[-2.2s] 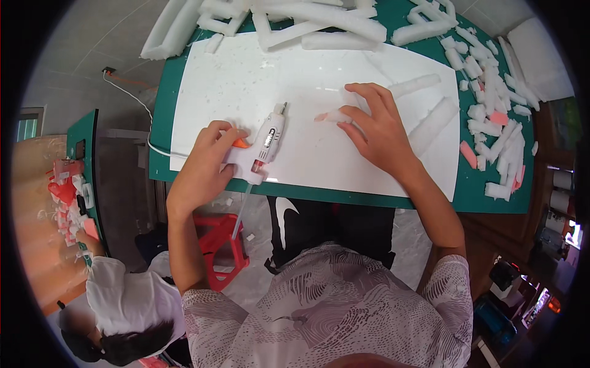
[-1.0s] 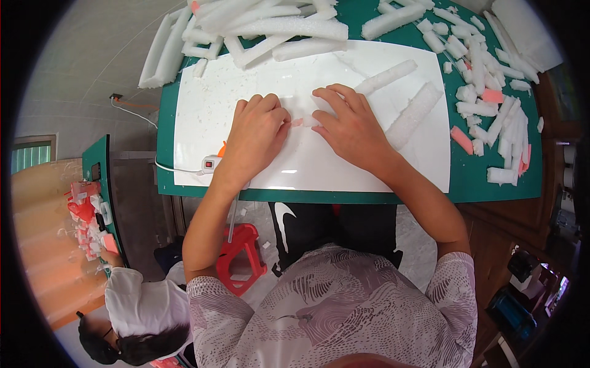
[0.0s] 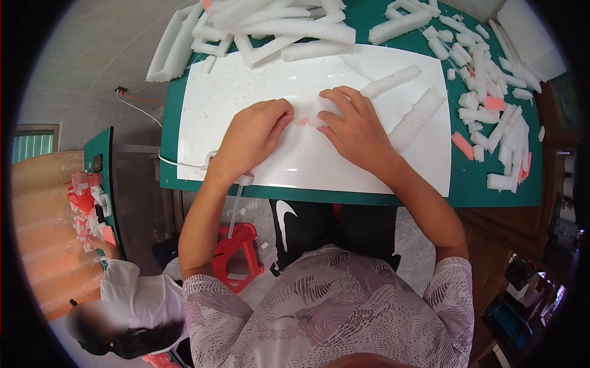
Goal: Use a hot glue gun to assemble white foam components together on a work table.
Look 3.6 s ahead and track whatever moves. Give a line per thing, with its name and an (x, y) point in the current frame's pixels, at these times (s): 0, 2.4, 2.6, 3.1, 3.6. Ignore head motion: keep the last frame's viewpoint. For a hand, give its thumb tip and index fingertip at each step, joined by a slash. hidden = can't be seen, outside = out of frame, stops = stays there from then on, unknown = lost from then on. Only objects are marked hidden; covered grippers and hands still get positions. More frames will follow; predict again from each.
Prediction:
small pink foam scrap: (301, 121) (199, 112) (202, 118) (210, 118) (210, 115)
left hand: (286, 119)/(283, 115) (203, 111)/(203, 109) (206, 115)/(202, 117) (211, 115)/(209, 108) (209, 112)/(209, 106)

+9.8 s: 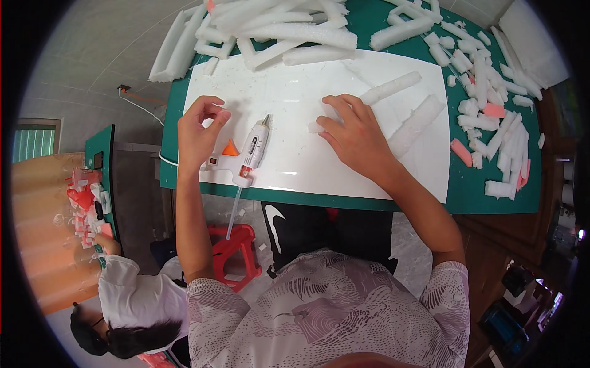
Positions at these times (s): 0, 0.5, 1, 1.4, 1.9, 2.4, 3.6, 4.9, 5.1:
small white foam block: hidden (322, 119) (325, 117) (328, 116) (327, 116) hidden (329, 113) (335, 131) (331, 141)
small pink foam scrap: (222, 109) (224, 112) (219, 125) (214, 160) (228, 138) (229, 135) (218, 131) stops
left hand: (225, 112)/(220, 101) (227, 112)/(217, 110) (219, 125)/(215, 125) (216, 163)/(212, 152) (219, 144)/(222, 141) (220, 141)/(227, 131) (211, 135)/(212, 134) (215, 176)/(214, 163) (284, 186)/(274, 156)

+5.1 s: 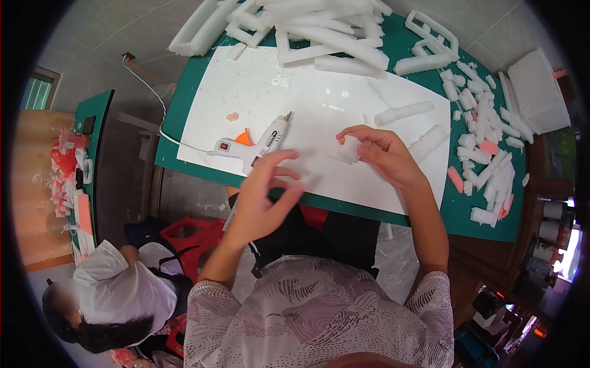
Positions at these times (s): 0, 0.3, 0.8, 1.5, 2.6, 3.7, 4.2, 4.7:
white hot glue gun: (267, 145) (267, 145) (267, 145) (252, 147) (267, 124) (276, 97) (329, 76) (333, 101)
small white foam block: (347, 149) (339, 152) (344, 151) (325, 151) (369, 105) (390, 74) (399, 93) (423, 104)
left hand: (295, 184)/(291, 152) (332, 171)/(326, 137) (334, 164)/(333, 133) (203, 161)/(217, 134) (232, 139)/(247, 120) (241, 123)/(254, 97) (313, 89)/(321, 64) (323, 107)/(330, 74)
right hand: (356, 145)/(342, 138) (349, 153)/(339, 138) (352, 148)/(342, 137) (334, 156)/(322, 138) (376, 104)/(367, 87) (391, 67)/(390, 58) (402, 89)/(398, 75) (428, 105)/(428, 90)

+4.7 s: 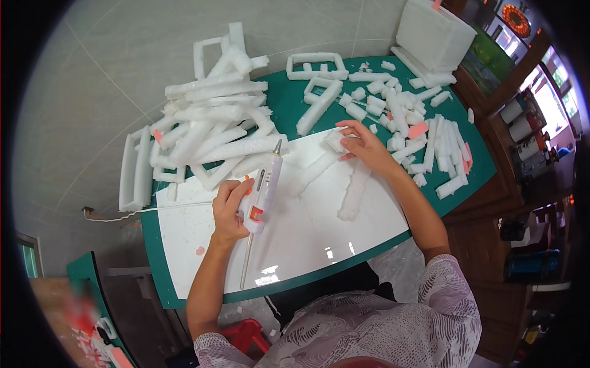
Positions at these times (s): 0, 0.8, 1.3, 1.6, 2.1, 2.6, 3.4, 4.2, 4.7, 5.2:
white hot glue gun: (264, 194) (294, 212) (297, 211) (300, 213) (297, 207) (298, 208) (299, 210) (293, 204) stops
small white foam block: (337, 142) (328, 166) (325, 168) (326, 169) (328, 166) (328, 167) (328, 169) stops
left hand: (258, 206)/(247, 178) (259, 227)/(271, 197) (260, 226)/(275, 198) (262, 226)/(277, 198) (263, 224)/(276, 196) (264, 225)/(278, 197) (261, 226)/(276, 199) (261, 221)/(272, 196) (259, 224)/(274, 197) (258, 226)/(274, 199)
right hand: (341, 141)/(335, 125) (335, 176)/(331, 146) (332, 180)/(330, 151) (332, 178)/(330, 152) (336, 172)/(334, 141) (336, 172)/(332, 143) (337, 172)/(333, 147) (339, 173)/(334, 149) (334, 171)/(331, 162) (336, 170)/(330, 162)

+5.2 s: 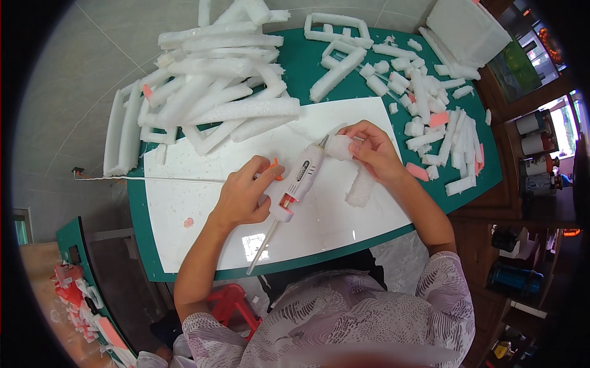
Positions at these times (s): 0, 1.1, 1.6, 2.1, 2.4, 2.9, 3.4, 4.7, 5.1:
left hand: (256, 197)/(277, 169) (261, 199)/(282, 173) (263, 199)/(282, 171) (262, 199)/(281, 171) (263, 199)/(281, 171) (258, 202)/(275, 179) (256, 204)/(267, 181) (255, 201)/(270, 177) (255, 199)/(273, 174)

